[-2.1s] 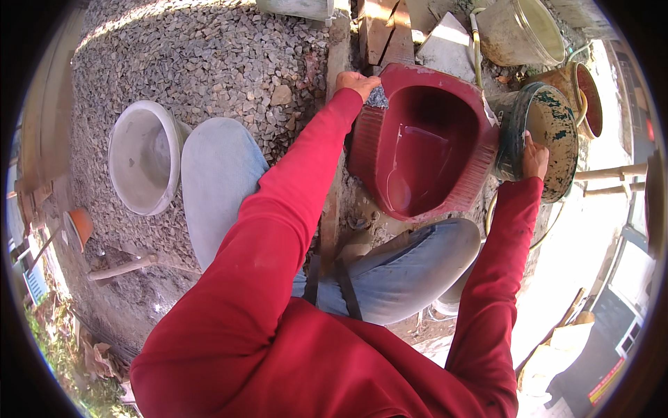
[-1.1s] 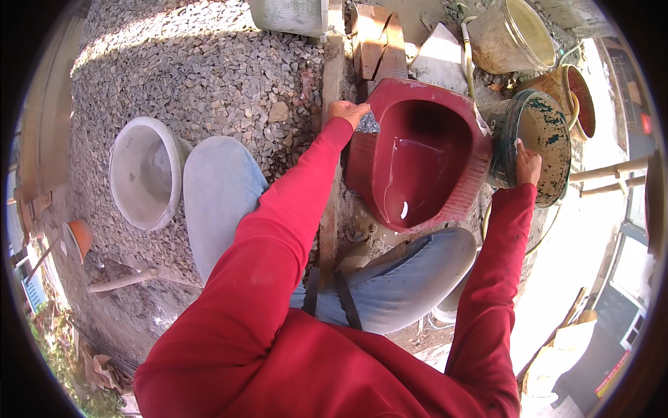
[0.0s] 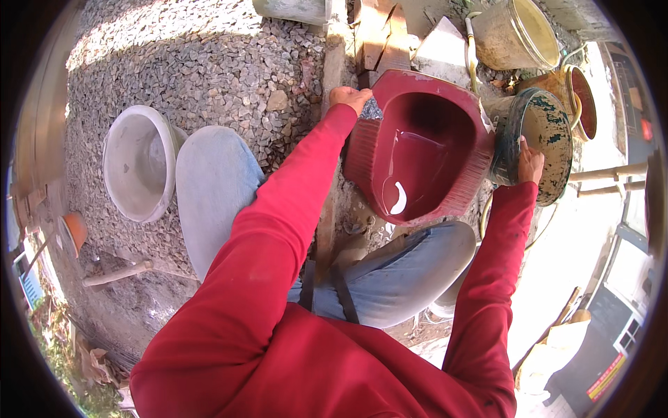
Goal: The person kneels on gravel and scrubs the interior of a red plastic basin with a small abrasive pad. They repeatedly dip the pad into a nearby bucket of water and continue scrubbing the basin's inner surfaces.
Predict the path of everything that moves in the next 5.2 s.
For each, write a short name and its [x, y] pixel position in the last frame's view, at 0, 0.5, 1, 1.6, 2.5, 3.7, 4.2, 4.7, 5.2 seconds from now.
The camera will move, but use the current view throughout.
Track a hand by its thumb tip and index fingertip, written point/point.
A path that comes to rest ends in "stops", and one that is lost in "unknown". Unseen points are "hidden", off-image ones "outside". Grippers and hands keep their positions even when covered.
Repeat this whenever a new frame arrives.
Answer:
steel wool scrubbing pad: [371, 109] [373, 117] [368, 116] [369, 116] [361, 109] [360, 110] [357, 98] [358, 112] [362, 97]
left hand: [371, 90]/[363, 100] [371, 96]/[361, 103] [369, 98]/[362, 105] [366, 103]/[359, 104] [362, 107]/[353, 99] [365, 110]/[353, 102] [363, 97]/[350, 96] [362, 102]/[349, 99] [362, 99]/[349, 92]

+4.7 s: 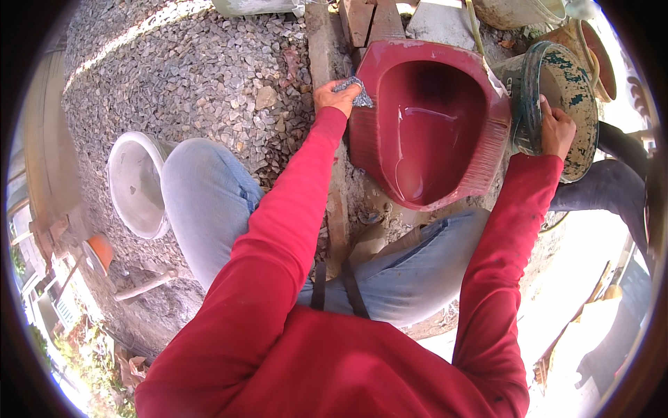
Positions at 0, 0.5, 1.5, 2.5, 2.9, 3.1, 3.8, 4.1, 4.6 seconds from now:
steel wool scrubbing pad: [357, 92] [360, 76] [359, 82] [358, 81] [355, 85] [356, 87] [358, 76] [356, 79] [359, 72]

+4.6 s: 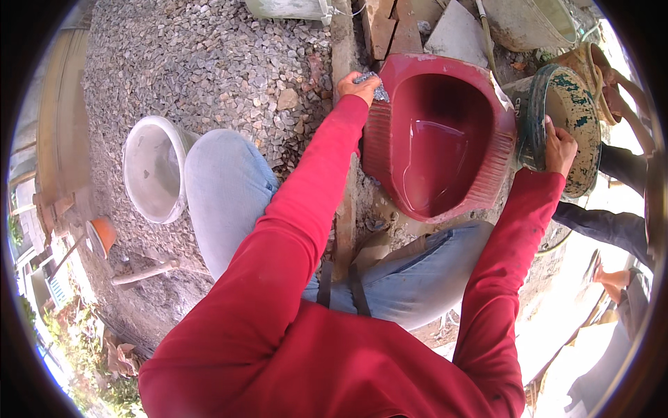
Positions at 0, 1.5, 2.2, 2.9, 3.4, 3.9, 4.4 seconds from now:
steel wool scrubbing pad: [375, 86] [382, 89] [381, 105] [381, 117] hidden hidden hidden
left hand: [374, 85]/[365, 85] [385, 84]/[375, 78] [385, 94]/[369, 92] [385, 121]/[369, 118] [396, 137]/[386, 111] [416, 122]/[405, 87] [422, 135]/[403, 108]
right hand: [544, 116]/[546, 130] [541, 117]/[544, 131] [539, 116]/[542, 128] [542, 123]/[541, 129] [542, 124]/[539, 126] [448, 74]/[440, 73] [428, 128]/[407, 131]

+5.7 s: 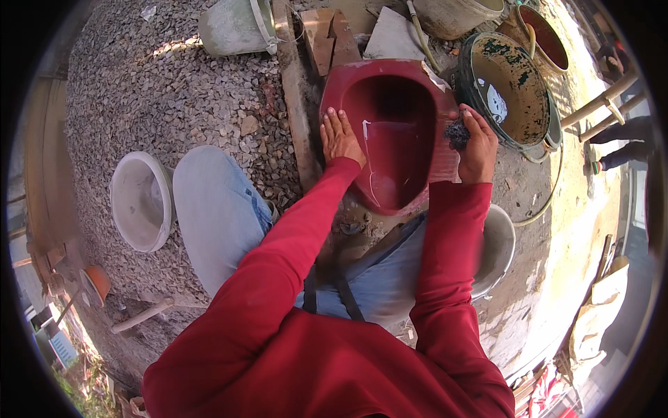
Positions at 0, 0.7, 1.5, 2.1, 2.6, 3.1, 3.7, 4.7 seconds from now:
steel wool scrubbing pad: [457, 133] [475, 135] [517, 166] [513, 165] [523, 147] hidden hidden hidden
left hand: [354, 144]/[338, 109] [347, 140]/[333, 99] [406, 115]/[383, 67] [424, 151]/[451, 115] [394, 137]/[413, 97] [354, 144]/[337, 103] [367, 143]/[356, 108] [366, 133]/[337, 97]
right hand: [467, 113]/[461, 106] [490, 121]/[482, 112] [534, 166]/[526, 153] [527, 158]/[523, 154] [528, 135]/[531, 133] [490, 100]/[490, 95] [489, 100]/[489, 100] [492, 101]/[493, 101]

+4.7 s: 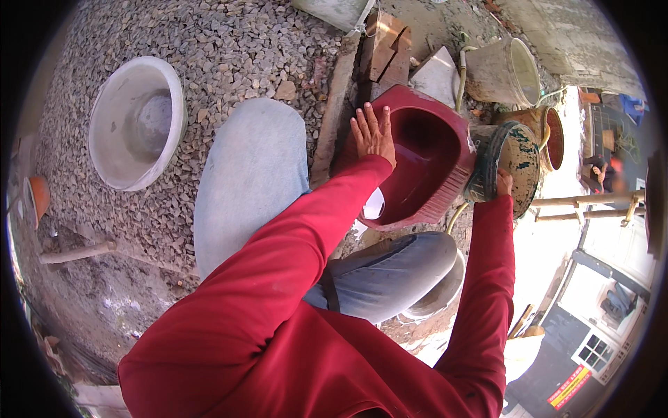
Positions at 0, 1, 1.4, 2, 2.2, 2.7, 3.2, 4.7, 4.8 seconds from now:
steel wool scrubbing pad: hidden hidden hidden [523, 171] [460, 152] [370, 142] [375, 151] hidden hidden
left hand: [385, 150]/[379, 107] [358, 167]/[363, 132] [392, 140]/[383, 122] [364, 108]/[373, 81] [370, 100]/[381, 74] [375, 98]/[392, 74] [372, 96]/[393, 75] [376, 91]/[396, 77] [375, 91]/[395, 77]
right hand: [489, 167]/[489, 167] [488, 163]/[492, 166] [478, 160]/[480, 160] [520, 161]/[520, 160] [457, 150]/[467, 147] [365, 143]/[372, 141] [355, 145]/[375, 128] [347, 156]/[375, 134] [343, 164]/[370, 144]

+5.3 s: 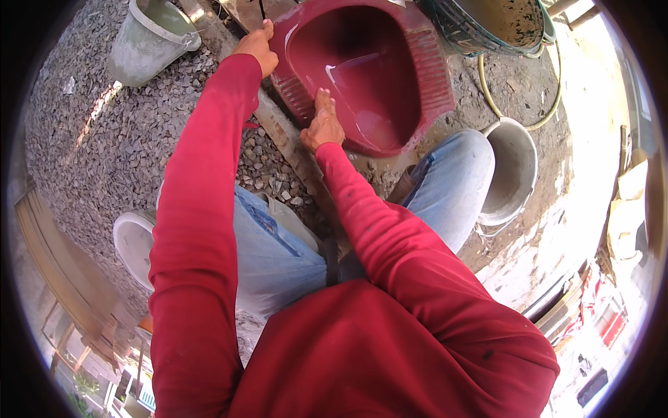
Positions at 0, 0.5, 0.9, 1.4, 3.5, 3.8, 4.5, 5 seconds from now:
steel wool scrubbing pad: hidden hidden hidden [338, 66] [340, 106] stops
left hand: [263, 51]/[270, 20] [263, 48]/[267, 18] [275, 49]/[278, 26] [256, 50]/[273, 24] [273, 51]/[278, 27] [271, 50]/[277, 27] [267, 47]/[276, 30] [283, 39]/[273, 19]
right hand: [307, 130]/[327, 92] [328, 146]/[343, 111] [335, 147]/[350, 120] [335, 74]/[345, 58] [342, 110]/[344, 103] stops

